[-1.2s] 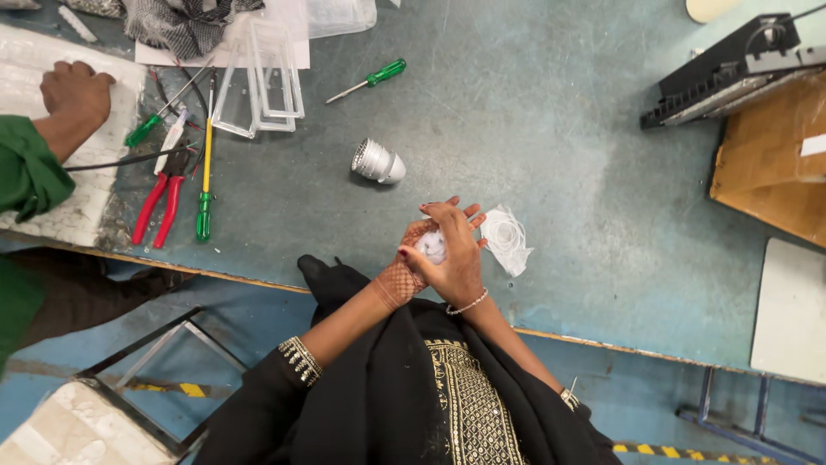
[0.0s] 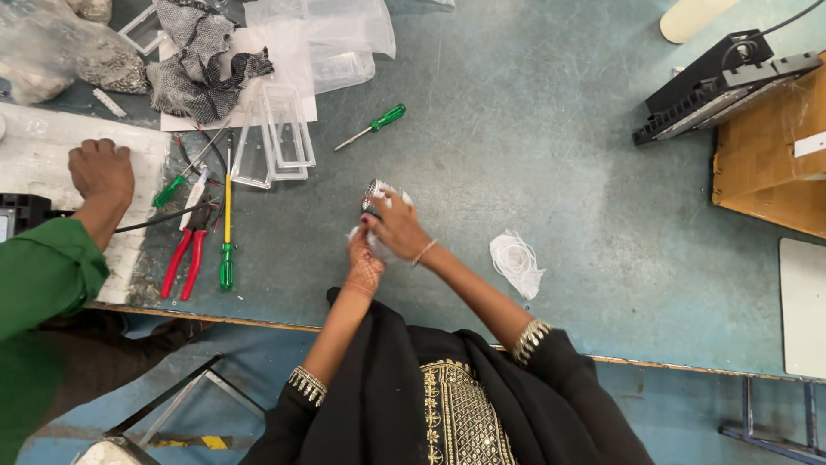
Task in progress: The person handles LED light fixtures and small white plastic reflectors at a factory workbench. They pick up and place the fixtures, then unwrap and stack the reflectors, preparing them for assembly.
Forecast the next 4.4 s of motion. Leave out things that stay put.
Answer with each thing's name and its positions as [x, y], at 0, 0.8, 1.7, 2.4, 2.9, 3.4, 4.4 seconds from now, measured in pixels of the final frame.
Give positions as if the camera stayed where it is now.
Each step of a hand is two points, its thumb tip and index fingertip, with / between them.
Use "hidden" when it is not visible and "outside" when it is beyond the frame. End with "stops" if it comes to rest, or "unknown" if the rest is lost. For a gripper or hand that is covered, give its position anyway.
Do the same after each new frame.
crumpled white wrapping tissue: [361, 238] [371, 252] [420, 273] [423, 279] [409, 274] [412, 272] [420, 290]
stack of white and silver reflectors: [382, 201] [409, 218] [474, 255] [476, 248] stops
single white reflector cup: hidden hidden hidden [461, 266] [442, 254] [447, 250] [465, 282]
clear round lens cover: hidden hidden hidden hidden hidden [507, 250] [490, 277]
left hand: [360, 223]/[365, 215] [371, 229]/[364, 232] [440, 261]/[441, 252] [450, 270]/[463, 260] [427, 257]/[448, 246] [430, 255]/[449, 242] [454, 280]/[468, 274]
right hand: [366, 223]/[367, 194] [412, 241]/[420, 220] [474, 277]/[487, 274] [463, 297]/[474, 286] [500, 258]/[525, 233] [505, 267]/[529, 240] [484, 308]/[491, 247]

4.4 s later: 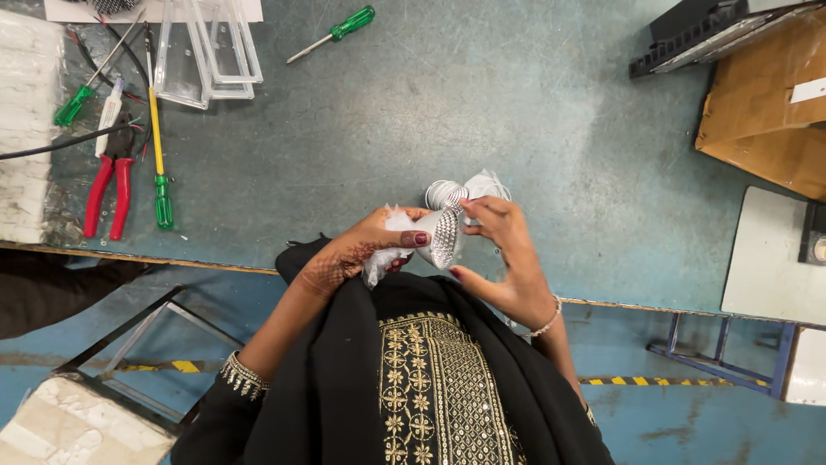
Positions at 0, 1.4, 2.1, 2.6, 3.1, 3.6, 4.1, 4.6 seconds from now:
crumpled white wrapping tissue: [386, 245] [410, 245] [414, 261] [411, 261] [402, 260] [391, 257] [384, 204] [361, 208]
single white reflector cup: [436, 238] [454, 257] [459, 235] [452, 225] [435, 227] [421, 221] [468, 113] [471, 121]
clear round lens cover: [465, 239] [469, 261] [467, 234] [460, 221] [441, 221] [427, 210] [471, 109] [472, 118]
left hand: [425, 238]/[441, 227] [435, 280]/[455, 228] [444, 248]/[447, 201] [441, 227]/[450, 178] [417, 210]/[452, 224] [401, 187]/[442, 233] [396, 164]/[408, 179] [364, 175]/[367, 185]
right hand: [455, 272]/[468, 205] [456, 294]/[499, 235] [454, 269]/[456, 215] [434, 253]/[451, 201] [427, 254]/[429, 202] [428, 238]/[423, 196] [457, 129]/[468, 101] [475, 160]/[477, 128]

